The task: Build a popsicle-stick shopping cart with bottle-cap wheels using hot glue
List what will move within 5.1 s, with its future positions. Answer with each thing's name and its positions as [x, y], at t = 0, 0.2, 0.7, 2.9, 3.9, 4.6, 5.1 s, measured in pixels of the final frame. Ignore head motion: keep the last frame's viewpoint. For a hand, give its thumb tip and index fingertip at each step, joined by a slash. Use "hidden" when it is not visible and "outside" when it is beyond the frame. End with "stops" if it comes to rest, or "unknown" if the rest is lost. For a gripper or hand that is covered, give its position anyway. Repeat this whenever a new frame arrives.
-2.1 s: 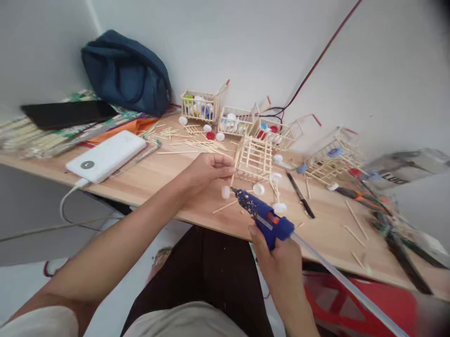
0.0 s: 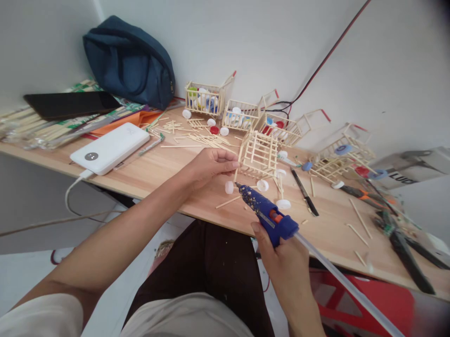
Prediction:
blue hot glue gun: [269, 213] [275, 213] [271, 212] hidden [355, 218] stops

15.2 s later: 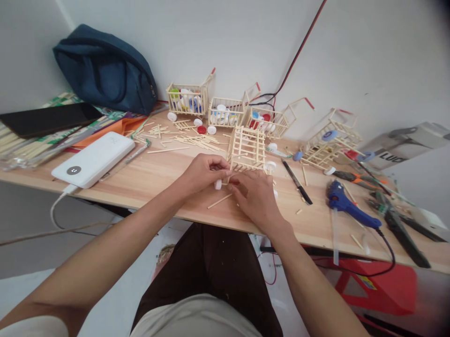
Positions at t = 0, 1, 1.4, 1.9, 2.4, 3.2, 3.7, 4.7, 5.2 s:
right hand: [231, 186]/[230, 185] [238, 187]/[238, 189] stops

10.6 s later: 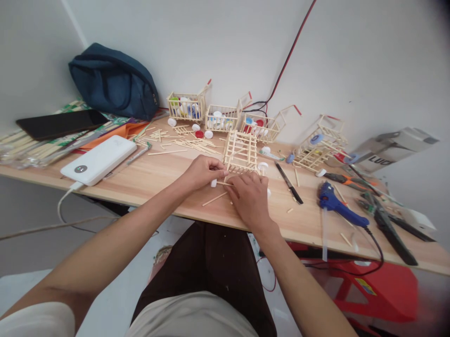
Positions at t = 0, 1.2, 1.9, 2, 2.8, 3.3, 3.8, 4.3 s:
bent wooden stick piece: [227, 168] [226, 168] [226, 167] [226, 167] [235, 191] [228, 225] [223, 238] [222, 235]
stick axle with two white bottle-cap wheels: [229, 184] [228, 183] [229, 183] [228, 183] [231, 180] [234, 195] [232, 207] [231, 207]
left hand: [231, 176]/[226, 176] [228, 173]/[223, 176] [229, 175]/[223, 177] [229, 175]/[224, 178] [230, 181]/[232, 181] [223, 204]/[232, 203] [216, 220]/[225, 219] [215, 220]/[224, 219]
right hand: [226, 185]/[230, 186] [230, 183]/[229, 187] [231, 183]/[229, 188] [230, 183]/[229, 188] [236, 184]/[236, 188] [234, 195]/[234, 198] [231, 208]/[230, 211] [235, 211]/[234, 204]

